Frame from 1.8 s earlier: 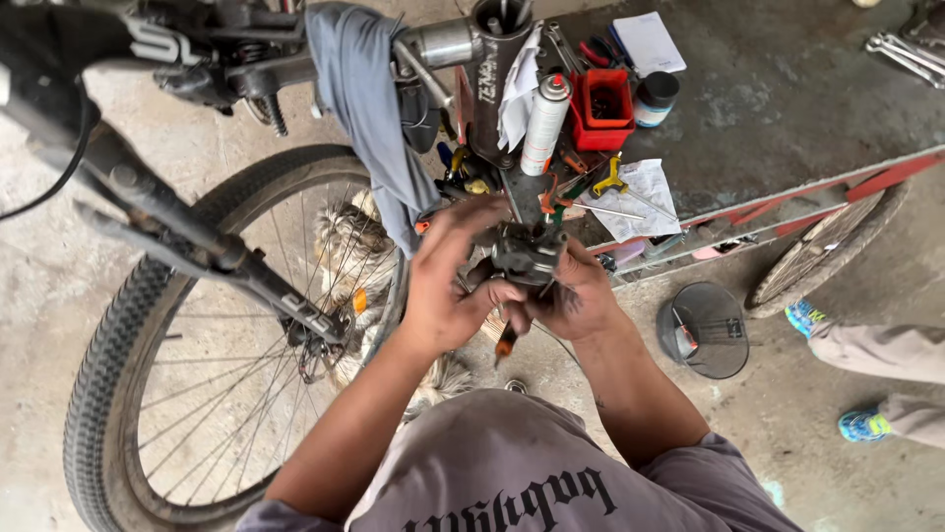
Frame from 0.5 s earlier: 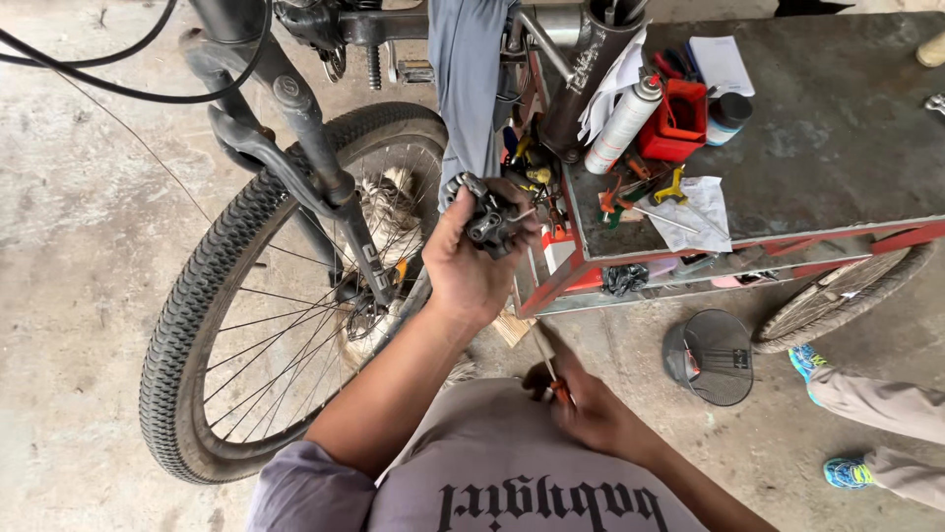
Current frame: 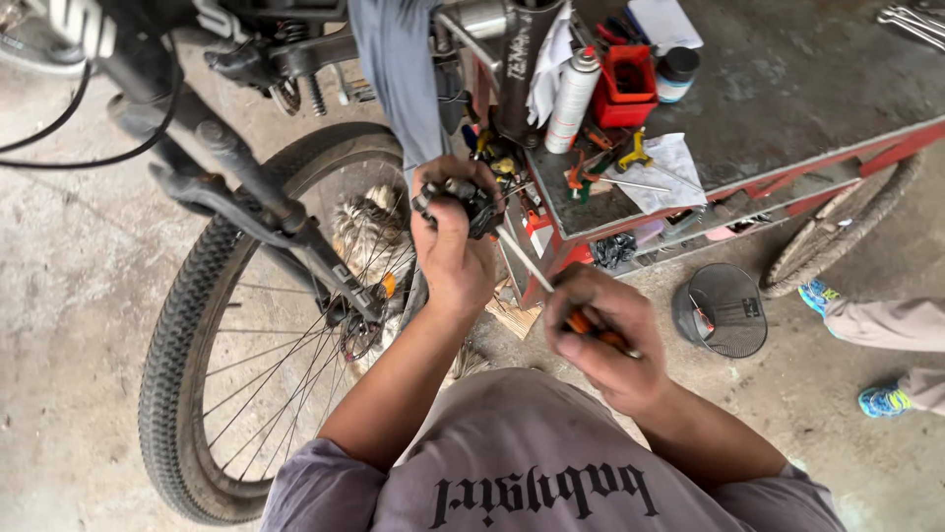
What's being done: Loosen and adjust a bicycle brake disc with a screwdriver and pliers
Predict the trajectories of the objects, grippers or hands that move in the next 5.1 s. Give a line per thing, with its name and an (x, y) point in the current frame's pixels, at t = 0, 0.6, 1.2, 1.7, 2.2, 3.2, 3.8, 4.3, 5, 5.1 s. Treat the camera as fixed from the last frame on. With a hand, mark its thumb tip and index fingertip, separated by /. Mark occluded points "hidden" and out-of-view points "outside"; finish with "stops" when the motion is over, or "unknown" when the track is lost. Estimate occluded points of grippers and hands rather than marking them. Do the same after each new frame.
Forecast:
black brake caliper: (462, 207) (503, 216) (605, 195) (612, 213) (596, 254) (516, 411) (575, 378) (583, 372) (559, 408) (558, 411)
orange T-handle screwdriver: (573, 315) (798, 251) outside outside (943, 323) outside outside (753, 481) (683, 465) (673, 463)
left hand: (431, 202)/(463, 169) (500, 283)/(508, 194) (568, 255)/(597, 173) (587, 261)/(612, 189) (631, 293)/(596, 226) (538, 429)/(547, 371) (592, 391)/(574, 344) (612, 407)/(619, 350) (586, 426)/(578, 391) (586, 429)/(576, 392)
right hand: (564, 348)/(553, 325) (636, 300)/(604, 293) (720, 269)/(668, 272) (690, 318)/(653, 313) (720, 319)/(681, 324) (623, 502)/(579, 465) (678, 466)/(643, 422) (674, 462)/(643, 427) (655, 468)/(624, 445) (660, 475)/(625, 453)

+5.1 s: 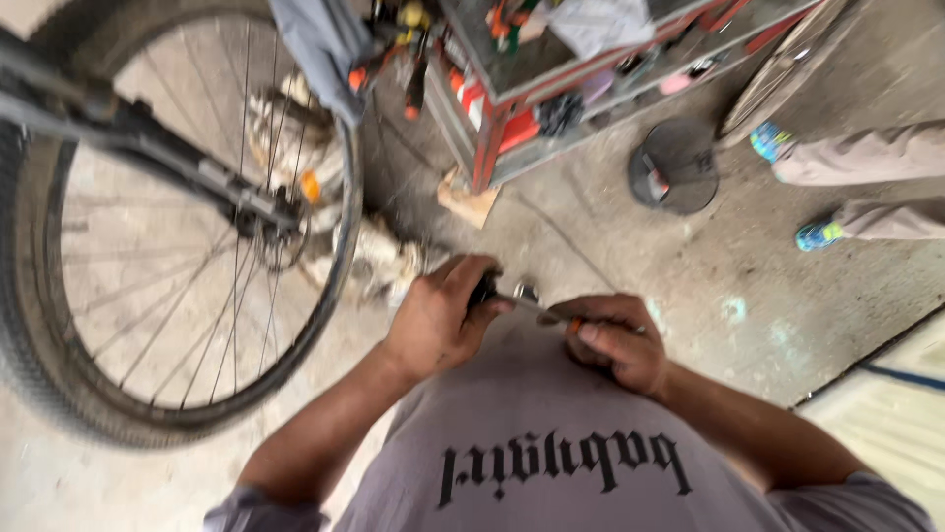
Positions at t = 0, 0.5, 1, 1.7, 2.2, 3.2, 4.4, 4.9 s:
black brake caliper: (481, 290) (482, 300) (507, 313) (453, 266) (544, 116) outside outside outside
orange T-handle screwdriver: (571, 324) (570, 332) (599, 335) (637, 196) outside outside stops
left hand: (511, 303)/(499, 268) (512, 310)/(501, 288) (524, 322)/(530, 292) (471, 288)/(444, 219) (553, 123)/(542, 98) outside outside outside
right hand: (585, 336)/(552, 320) (569, 342)/(545, 322) (604, 352)/(570, 330) (619, 205)/(643, 162) (651, 21)/outside unknown

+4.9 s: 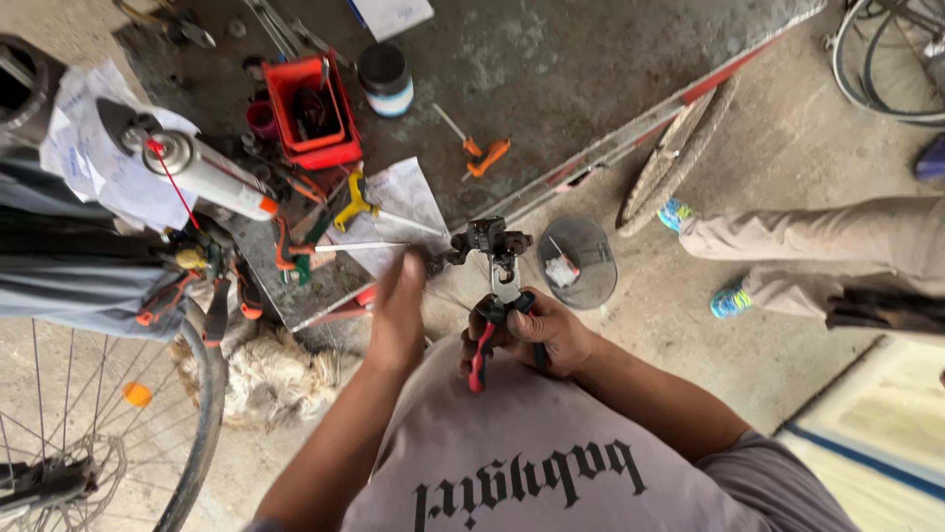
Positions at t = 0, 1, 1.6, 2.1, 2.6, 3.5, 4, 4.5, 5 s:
black brake caliper: (489, 241) (386, 238) (413, 206) (407, 206) (456, 236) (446, 218) (462, 200) (464, 189) (470, 183)
orange T-handle screwdriver: (474, 149) (486, 165) (506, 252) (529, 278) (492, 220) (479, 228) (507, 213) (517, 217) (518, 199)
red and black pliers: (503, 307) (431, 285) (454, 258) (447, 263) (457, 306) (392, 237) (399, 216) (398, 193) (415, 190)
left hand: (427, 267)/(446, 237) (470, 307)/(467, 271) (483, 290)/(482, 261) (481, 288)/(482, 265) (465, 341)/(502, 312) (398, 266)/(387, 190) (424, 235)/(419, 188) (434, 221)/(447, 170) (444, 219)/(453, 185)
right hand: (506, 300)/(478, 323) (482, 195)/(483, 173) (508, 261)/(542, 182) (534, 332)/(511, 230) (481, 248)/(457, 201) (467, 226)/(457, 209) (485, 211)/(483, 195) (513, 171)/(506, 201) (526, 169)/(509, 194)

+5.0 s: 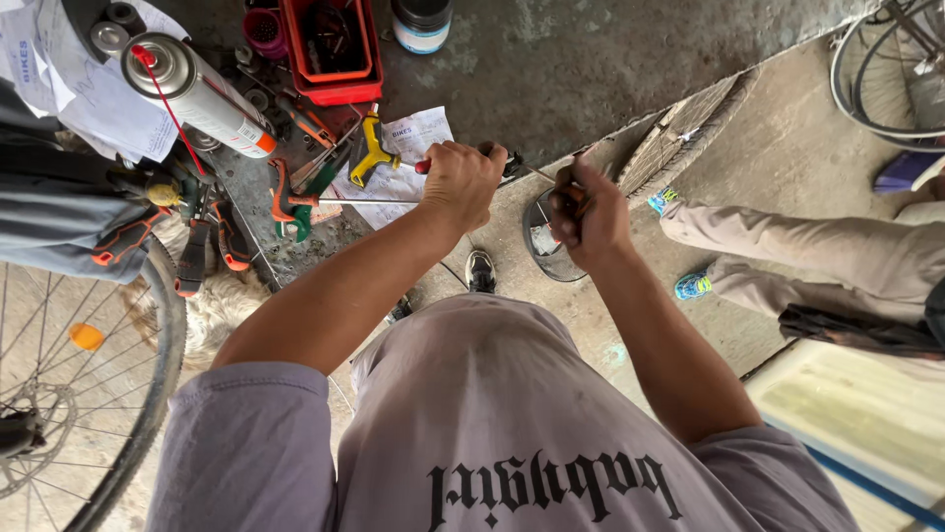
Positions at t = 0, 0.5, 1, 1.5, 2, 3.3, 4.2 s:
black brake caliper: (503, 161) (507, 157) (514, 157) (505, 154) (469, 143) (473, 148) (458, 167)
orange T-handle screwdriver: (569, 194) (568, 186) (577, 153) (575, 174) (544, 171) (547, 172) (538, 177)
red and black pliers: (447, 163) (458, 153) (465, 138) (495, 189) (453, 226) (449, 192) (440, 217)
left hand: (468, 195)/(484, 159) (483, 187)/(495, 158) (489, 184)/(488, 170) (530, 209)/(489, 146) (464, 227)/(449, 241) (457, 196)/(457, 211) (435, 246)/(441, 237)
right hand: (581, 161)/(557, 185) (571, 157)/(572, 182) (574, 133)/(582, 156) (563, 147)/(571, 172) (529, 155)/(530, 182) (527, 167)/(536, 185) (519, 176)/(528, 193)

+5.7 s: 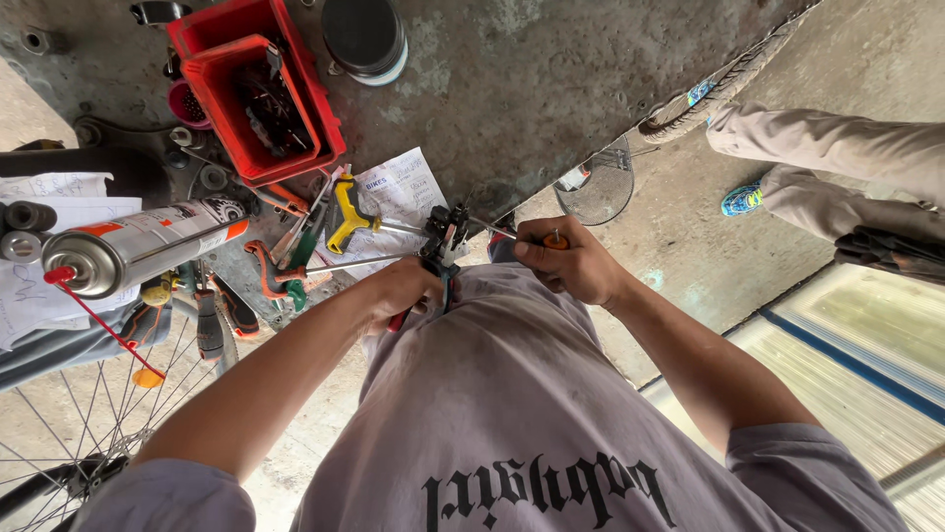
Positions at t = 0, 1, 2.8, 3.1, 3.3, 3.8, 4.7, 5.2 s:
black brake caliper: (446, 231) (442, 213) hidden hidden (397, 147) (418, 162) (498, 202) (502, 229)
orange T-handle screwdriver: (537, 242) (536, 203) (540, 129) stops
red and black pliers: (434, 269) (448, 263) (572, 256) (569, 264) (551, 260) (547, 260) (542, 276) (538, 267)
left hand: (441, 302)/(442, 297) (449, 293)/(456, 283) unknown
right hand: (516, 252)/(519, 263) (510, 209)/(503, 187) (543, 290)/(536, 263) (546, 300)/(547, 276) (532, 296)/(535, 272) (529, 296)/(530, 274) (535, 319)/(542, 218) (523, 310)/(539, 228)

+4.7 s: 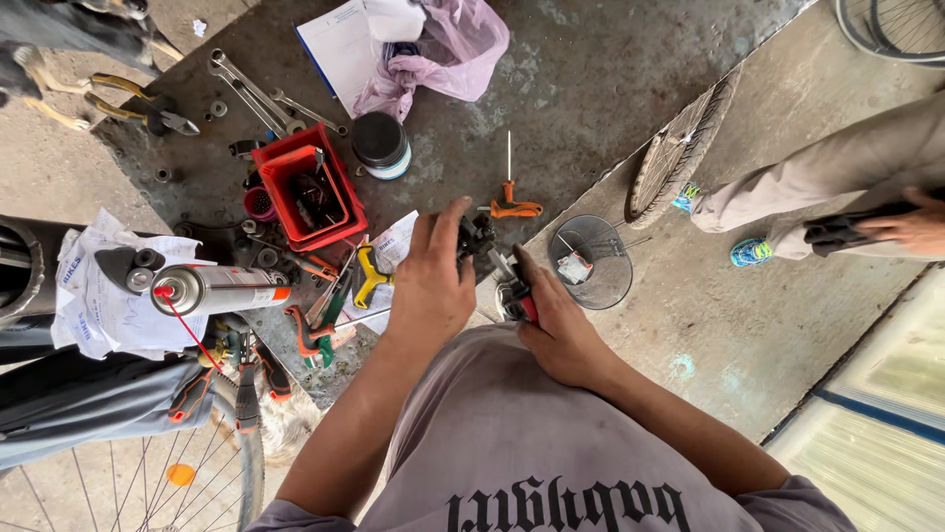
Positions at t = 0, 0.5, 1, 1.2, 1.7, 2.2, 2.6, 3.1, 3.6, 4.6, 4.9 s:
black brake caliper: (475, 239) (480, 259) (482, 285) (475, 291) (456, 301) (418, 307) (404, 316) (421, 308) (433, 308) (437, 227) (435, 216)
orange T-handle screwdriver: (509, 197) (509, 197) (509, 197) (509, 197) (509, 197) (508, 200) (528, 237) (521, 333) (541, 334) (512, 278) (510, 290)
red and black pliers: (518, 293) (518, 293) (518, 304) (516, 306) (508, 317) (479, 327) (471, 342) (476, 346) (487, 347) (480, 277) (479, 264)
left hand: (464, 263)/(469, 201) (488, 277)/(489, 224) (504, 311)/(491, 257) (513, 328)/(480, 262) (488, 319)/(470, 289) (446, 323)/(431, 294) (435, 339)/(422, 301) (457, 343)/(452, 296) (467, 339)/(459, 293) (499, 317)/(506, 264) (495, 257)/(467, 243)
right hand: (518, 330)/(510, 246) (509, 327)/(515, 264) (531, 338)/(511, 290) (531, 336)/(511, 295) (510, 338)/(500, 299) (513, 237)/(507, 191) (533, 257)/(522, 231) (537, 371)/(532, 355) (530, 407)/(554, 346) (481, 329)/(517, 319) (481, 311)/(502, 317)

